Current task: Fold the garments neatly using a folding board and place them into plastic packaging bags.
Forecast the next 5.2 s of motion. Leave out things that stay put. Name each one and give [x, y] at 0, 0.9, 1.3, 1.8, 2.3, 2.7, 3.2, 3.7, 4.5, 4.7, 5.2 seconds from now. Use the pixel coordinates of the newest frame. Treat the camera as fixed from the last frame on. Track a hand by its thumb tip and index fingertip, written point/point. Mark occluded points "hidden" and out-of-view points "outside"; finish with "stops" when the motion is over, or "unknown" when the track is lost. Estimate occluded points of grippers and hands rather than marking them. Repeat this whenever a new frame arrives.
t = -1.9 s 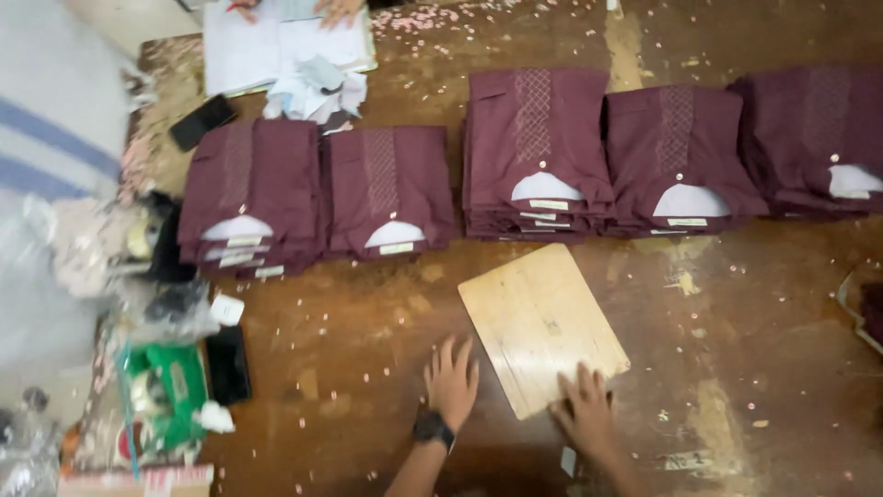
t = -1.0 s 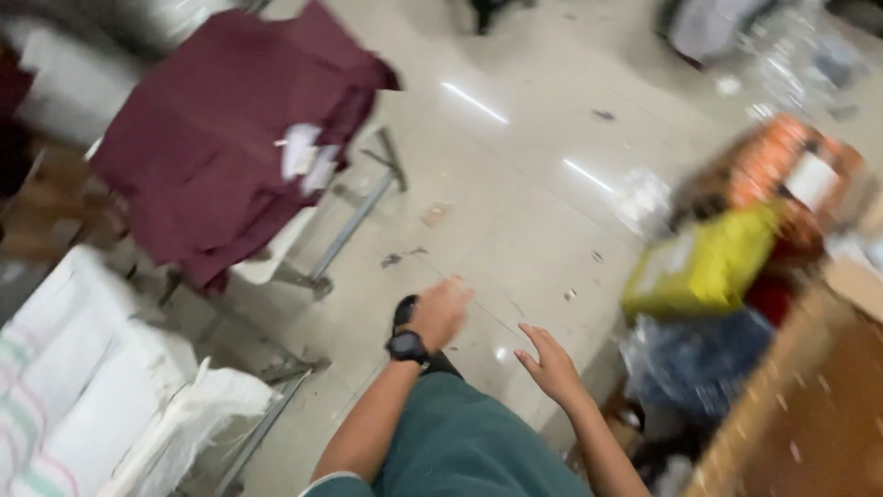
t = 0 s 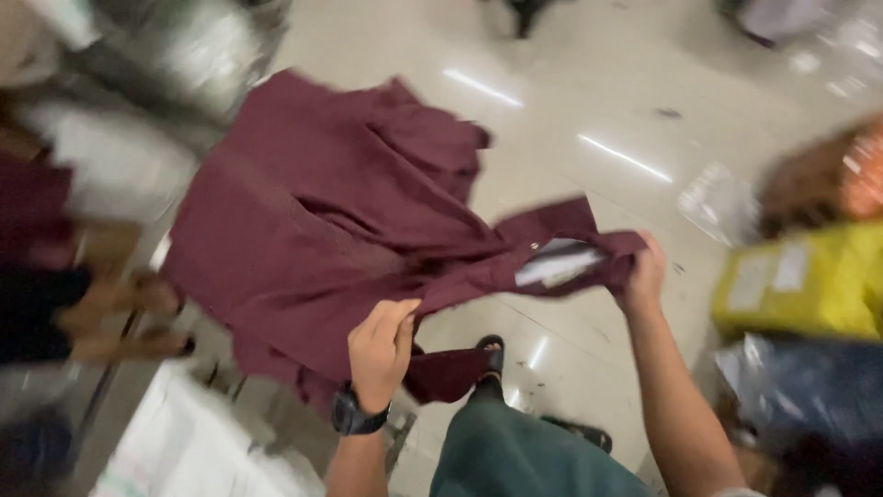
maroon embroidered shirt: [400, 262] outside outside outside outside outside outside outside outside outside outside
left hand: [410, 321]/[420, 308] outside outside outside outside outside outside outside outside outside outside
right hand: [610, 262]/[606, 246] outside outside outside outside outside outside outside outside outside outside

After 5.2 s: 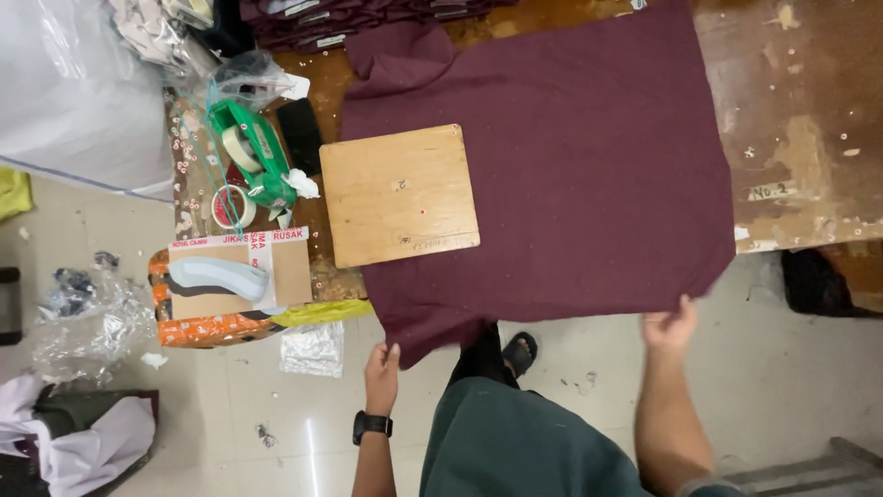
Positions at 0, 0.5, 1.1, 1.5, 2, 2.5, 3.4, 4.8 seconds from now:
maroon embroidered shirt: [545, 179] [540, 154] [534, 154] [529, 158] [536, 170] [531, 190] [511, 192] [455, 191]
left hand: [397, 346]/[399, 347] [368, 174]/[343, 164] [465, 191]/[462, 173] [371, 50]/[358, 71] [394, 158]/[385, 165] [490, 188]/[490, 164] [686, 164]/[682, 140] [545, 214]/[546, 226]
right hand: [677, 295]/[680, 280] [697, 156]/[710, 149] [664, 158]/[680, 140] [636, 23]/outside [692, 117]/[689, 104] [636, 163]/[643, 134] [700, 98]/[686, 87] [529, 158]/[518, 153]

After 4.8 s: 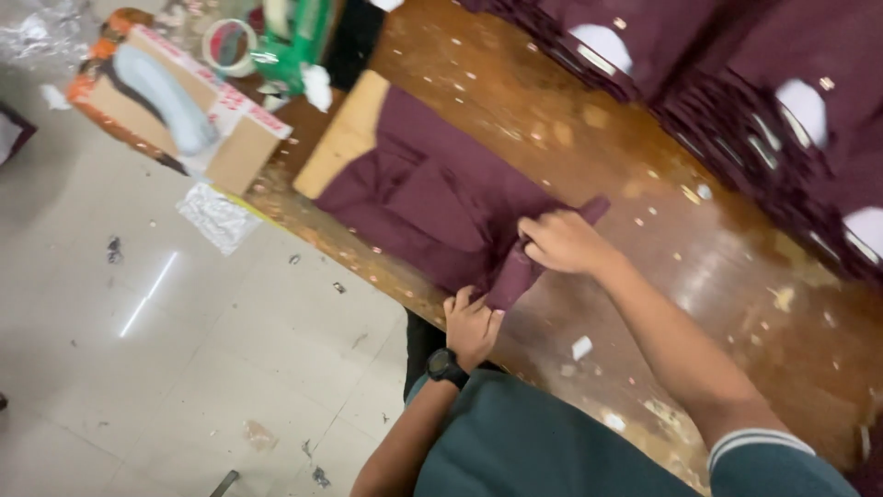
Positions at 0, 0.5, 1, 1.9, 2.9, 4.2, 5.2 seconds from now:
wooden folding board: [345, 135] [345, 135] [393, 142] [497, 299] [525, 332] [676, 252] [676, 252]
maroon embroidered shirt: [448, 207] [394, 179] [399, 171] [461, 226] [468, 217] [570, 299] [827, 80]
left hand: [498, 306]/[491, 312] [324, 202]/[330, 207] [326, 231]/[322, 228] [418, 294]/[407, 285] [418, 288]/[419, 290] [517, 297]/[512, 300] [733, 93]/[724, 78]
right hand: [525, 249]/[521, 235] [362, 118]/[358, 96] [453, 136]/[468, 101] [531, 226]/[536, 220] [542, 390]/[538, 388] [615, 317]/[613, 287] [756, 253]/[766, 243]

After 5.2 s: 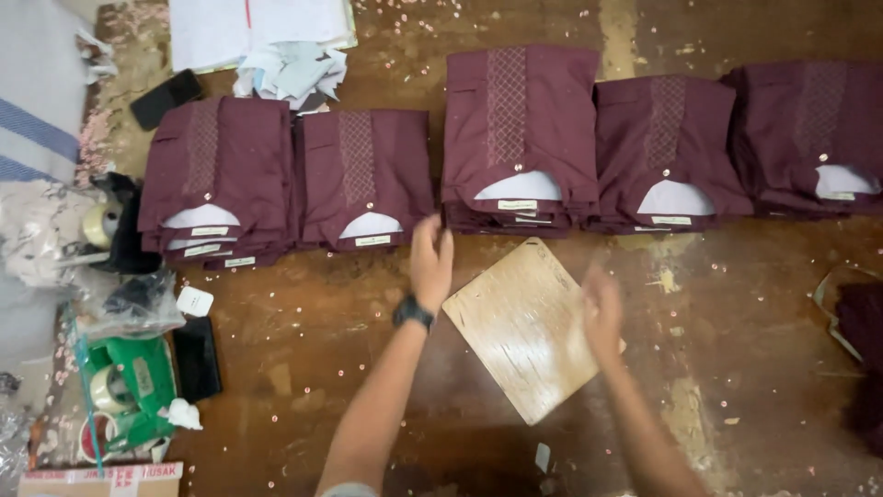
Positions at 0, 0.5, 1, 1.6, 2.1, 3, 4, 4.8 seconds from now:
maroon embroidered shirt: hidden hidden outside outside outside outside [397, 414] [451, 386]
left hand: [447, 234]/[439, 222] outside outside outside outside outside [280, 462]/[277, 442] [487, 408]/[484, 386]
right hand: [590, 297]/[592, 281] outside outside outside outside outside [458, 421]/[465, 396] [614, 318]/[614, 318]

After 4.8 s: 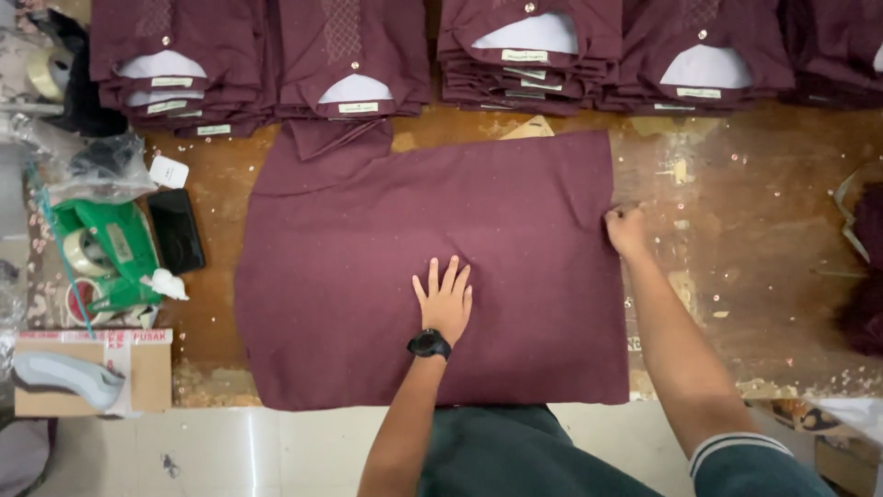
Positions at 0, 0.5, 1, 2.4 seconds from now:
wooden folding board: [530, 130] [550, 122] hidden [300, 303]
maroon embroidered shirt: [435, 269] [435, 272] [415, 290] [411, 284]
left hand: [469, 288]/[467, 267] [473, 290]/[475, 267] [349, 322]/[351, 307] [209, 356]/[202, 338]

